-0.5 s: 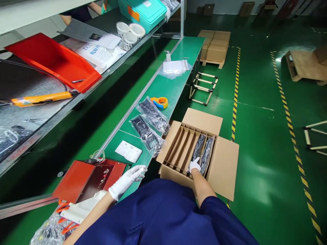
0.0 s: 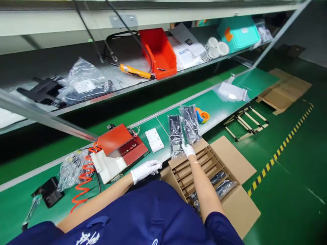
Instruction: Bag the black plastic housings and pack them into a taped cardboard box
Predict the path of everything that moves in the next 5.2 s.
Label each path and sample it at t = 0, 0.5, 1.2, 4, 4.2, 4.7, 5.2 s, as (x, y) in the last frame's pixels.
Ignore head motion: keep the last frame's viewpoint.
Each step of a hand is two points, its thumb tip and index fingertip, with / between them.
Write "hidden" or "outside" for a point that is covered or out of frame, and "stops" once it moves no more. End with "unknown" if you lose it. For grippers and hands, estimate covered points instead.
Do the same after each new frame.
bagged black plastic housing: (175, 138) (174, 144) (162, 154) (215, 187) (214, 186) (212, 184) (208, 181)
left hand: (162, 166)/(161, 167) (154, 144)/(155, 138) (148, 145)/(161, 133) (166, 168)/(165, 164) (164, 165)/(163, 162) (167, 166)/(164, 163) (167, 166)/(162, 163)

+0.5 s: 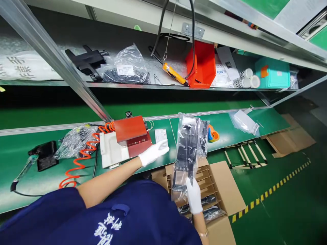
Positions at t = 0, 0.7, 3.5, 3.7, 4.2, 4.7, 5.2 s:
bagged black plastic housing: (186, 155) (190, 170) (211, 213) (209, 211) (205, 207) (201, 202) (192, 205)
left hand: (171, 150)/(169, 143) (187, 159)/(192, 148) (172, 177)/(170, 172) (172, 174)/(169, 169) (175, 176)/(169, 170) (176, 177)/(168, 170) (162, 170)/(156, 167)
right hand: (187, 175)/(184, 178) (195, 211)/(192, 205) (199, 206)/(199, 207) (195, 207)/(197, 208) (189, 203)/(188, 207) (178, 194)/(180, 197) (206, 148)/(207, 150)

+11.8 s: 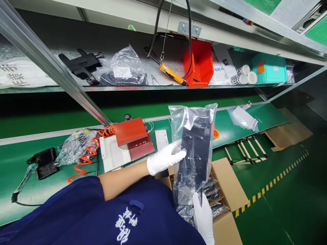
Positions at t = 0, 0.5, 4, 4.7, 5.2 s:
bagged black plastic housing: (193, 160) (198, 170) (198, 171) hidden hidden
left hand: (190, 152)/(192, 144) (192, 161)/(191, 151) (189, 158)/(190, 161) (169, 168)/(164, 164) unknown
right hand: (195, 192)/(192, 192) (201, 201)/(196, 201) (190, 201)/(194, 193) unknown

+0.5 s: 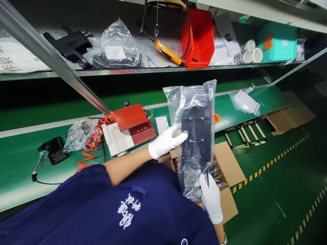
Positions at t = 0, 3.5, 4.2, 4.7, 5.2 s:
bagged black plastic housing: (195, 138) (197, 150) hidden hidden (196, 162)
left hand: (190, 135)/(190, 129) (189, 139)/(189, 143) (170, 149)/(165, 147) unknown
right hand: (200, 174)/(196, 175) (191, 176)/(194, 171) unknown

